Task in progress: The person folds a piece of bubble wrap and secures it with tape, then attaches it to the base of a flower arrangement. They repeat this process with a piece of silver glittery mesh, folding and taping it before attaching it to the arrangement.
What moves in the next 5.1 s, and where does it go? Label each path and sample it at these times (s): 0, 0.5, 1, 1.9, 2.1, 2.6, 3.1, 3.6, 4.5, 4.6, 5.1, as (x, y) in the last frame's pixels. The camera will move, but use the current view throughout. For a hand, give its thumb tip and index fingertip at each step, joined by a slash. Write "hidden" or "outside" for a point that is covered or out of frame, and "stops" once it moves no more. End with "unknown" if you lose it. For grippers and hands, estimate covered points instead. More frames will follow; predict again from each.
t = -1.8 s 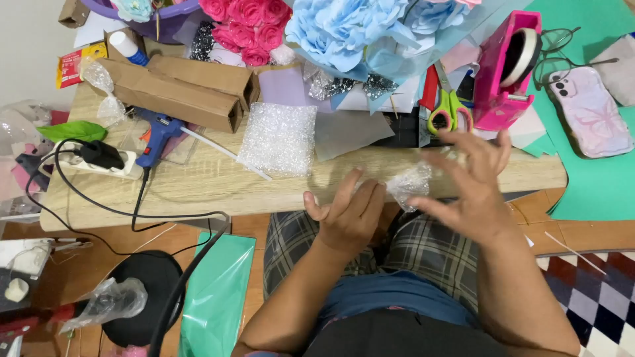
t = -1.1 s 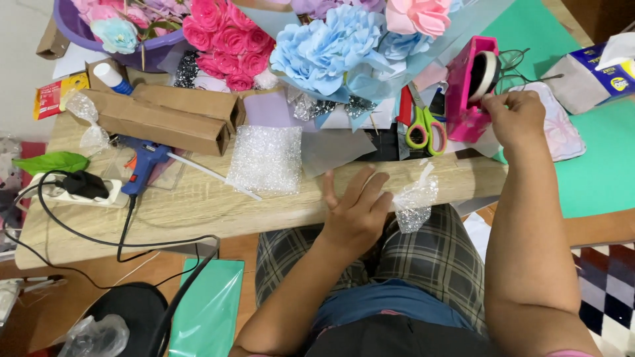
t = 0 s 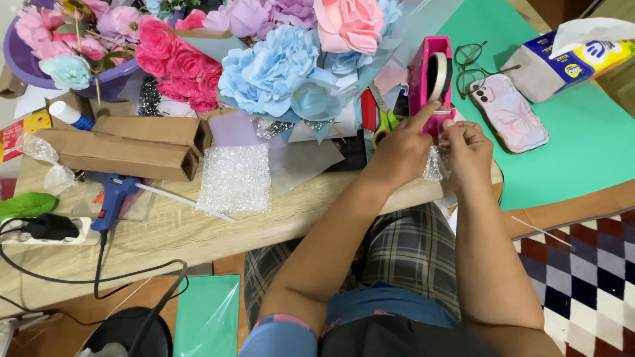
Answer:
silver glittery mesh bow: (433, 164) (428, 165) (408, 161) (390, 211) (391, 211) (391, 213) (356, 214) (368, 221) (370, 211) (361, 205) (374, 209)
left hand: (429, 144)/(428, 146) (424, 144)/(422, 143) (405, 165)/(403, 160) (386, 214)/(383, 215) (387, 218)/(383, 216) (388, 221)/(387, 219) (356, 221)/(368, 190) (367, 232)/(384, 217) (372, 217)/(370, 208) (363, 213)/(360, 207) (373, 214)/(366, 210)
right hand: (447, 124)/(444, 141) (435, 133)/(438, 146) (453, 214)/(449, 210) (397, 231)/(400, 231) (399, 225)/(400, 226) (399, 224)/(393, 221) (421, 218)/(417, 225) (396, 210)/(413, 217) (399, 205)/(398, 186) (404, 205)/(404, 194) (395, 227)/(393, 204)

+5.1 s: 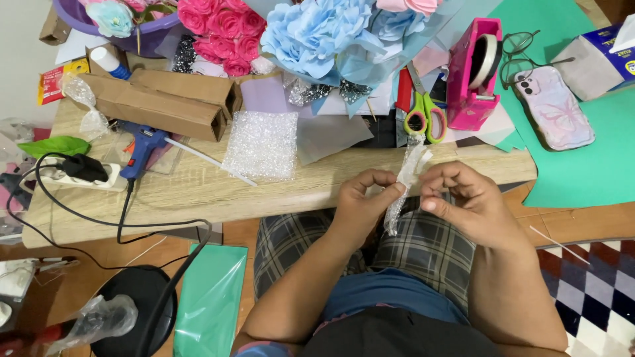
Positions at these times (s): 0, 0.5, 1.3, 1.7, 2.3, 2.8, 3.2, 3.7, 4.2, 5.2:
silver glittery mesh bow: (404, 184) (408, 188) (413, 186) (408, 189) (408, 196) (406, 198) (407, 202) (411, 187) (410, 187) (402, 200)
left hand: (402, 189)/(395, 185) (410, 190)/(403, 184) (416, 198)/(408, 188) (408, 191)/(404, 184) (414, 195)/(411, 183) (411, 209)/(406, 178) (411, 216)/(401, 190) (411, 203)/(394, 191) (401, 189)/(399, 186) (411, 206)/(404, 185)
right hand: (424, 204)/(424, 180) (419, 193)/(432, 169) (415, 189)/(433, 167) (415, 199)/(426, 177) (417, 198)/(418, 193) (410, 203)/(413, 197) (409, 211)/(402, 199) (405, 196)/(407, 183) (410, 195)/(409, 183) (409, 206)/(417, 186)

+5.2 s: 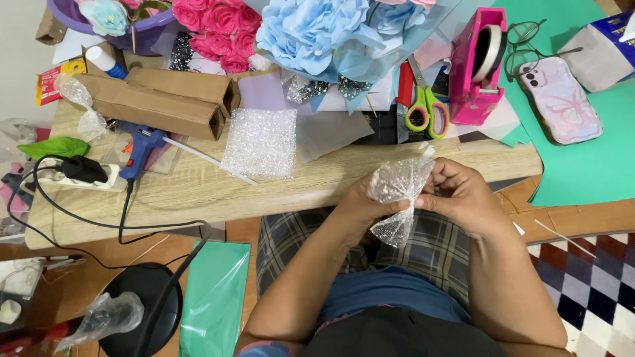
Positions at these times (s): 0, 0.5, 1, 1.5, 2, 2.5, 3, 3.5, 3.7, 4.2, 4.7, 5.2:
silver glittery mesh bow: (403, 198) (409, 199) (407, 192) (407, 193) (413, 191) (409, 183) (440, 171) (359, 273) (323, 318) (386, 182) (397, 131) (395, 80)
left hand: (412, 204)/(405, 183) (412, 201)/(407, 186) (412, 203)/(401, 198) (409, 196)/(409, 186) (413, 197)/(407, 184) (409, 187)/(402, 179) (402, 202)/(402, 175) (378, 181)/(386, 172) (366, 181)/(373, 173) (375, 189)/(363, 156) (377, 145)/(370, 133) (392, 119)/(321, 102)
right hand: (410, 204)/(418, 183) (408, 206)/(411, 185) (404, 200)/(405, 186) (412, 195)/(417, 195) (417, 183)/(427, 168) (407, 191)/(413, 186) (436, 169)/(439, 165) (435, 217)/(401, 304) (347, 304)/(353, 302) (395, 196)/(397, 175) (412, 137)/(419, 123) (414, 76)/(411, 68)

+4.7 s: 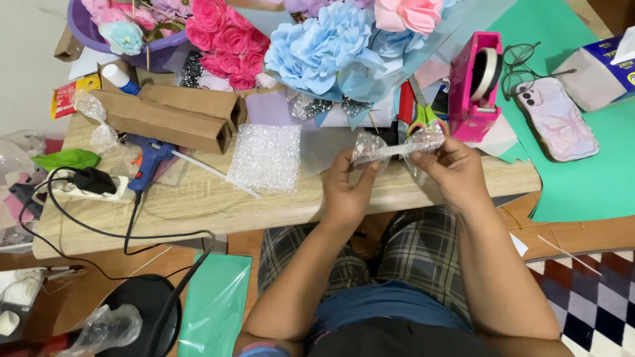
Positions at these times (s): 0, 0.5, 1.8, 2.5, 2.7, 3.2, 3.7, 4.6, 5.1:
silver glittery mesh bow: (398, 148) (395, 99) (352, 125) (350, 119) stops
flower bouquet in blue wrapping: (361, 42) (361, 42) (340, 58) stops
left hand: (378, 161)/(372, 150) (392, 136)/(325, 119) (348, 163)/(348, 149) (350, 157)/(345, 129) (350, 155)/(348, 127) (351, 153)/(352, 126) (353, 156)/(352, 128) stops
right hand: (412, 154)/(419, 140) (413, 96)/(411, 88) (375, 128)/(378, 127) (371, 119)/(385, 106) (368, 118)/(385, 105) (379, 125)/(400, 107) (502, 102)/(500, 111) (501, 106)/(501, 111) (487, 118)/(485, 136)

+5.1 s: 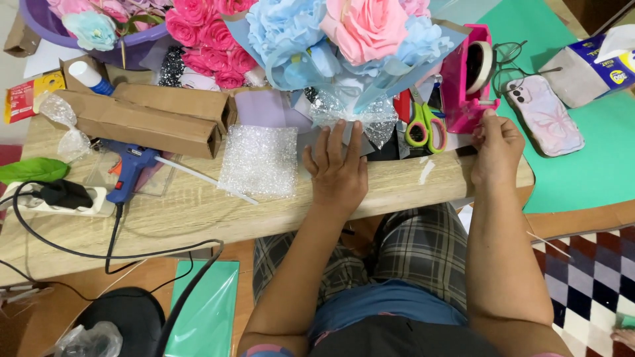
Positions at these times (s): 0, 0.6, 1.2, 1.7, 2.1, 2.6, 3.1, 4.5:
piece of clear tape: hidden hidden hidden hidden hidden hidden (445, 127) (358, 151)
left hand: (359, 156)/(358, 126) (359, 157)/(357, 126) (356, 158)/(356, 126) (359, 156)/(357, 127) (358, 156)/(357, 127) (358, 159)/(356, 128) (362, 156)/(359, 125) (347, 114)/(344, 123)
right hand: (488, 112)/(486, 129) (487, 112)/(488, 129) (482, 112)/(481, 122) (480, 113)/(477, 121) (480, 113)/(477, 119) (479, 114)/(474, 123) (455, 125)/(450, 125) (361, 153)/(367, 149)

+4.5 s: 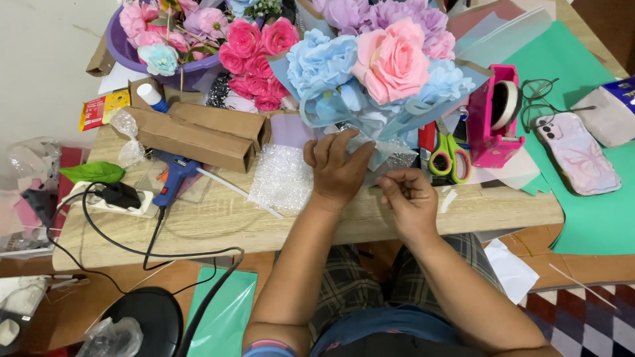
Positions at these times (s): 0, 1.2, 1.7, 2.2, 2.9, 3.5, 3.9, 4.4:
piece of clear tape: (381, 176) (372, 151) (374, 147) (372, 148) hidden hidden hidden hidden
left hand: (373, 142)/(369, 149) (370, 145)/(369, 146) (368, 149)/(370, 142) (361, 146)/(372, 137) (361, 145)/(371, 139) (359, 141)/(370, 139) (359, 140)/(369, 140) (365, 139)/(368, 138)
right hand: (384, 178)/(389, 174) (376, 149)/(391, 153) (378, 147)/(395, 150) (377, 147)/(393, 152) (379, 145)/(396, 151) (372, 159)/(389, 154) (398, 163)/(425, 151) (387, 146)/(427, 116)

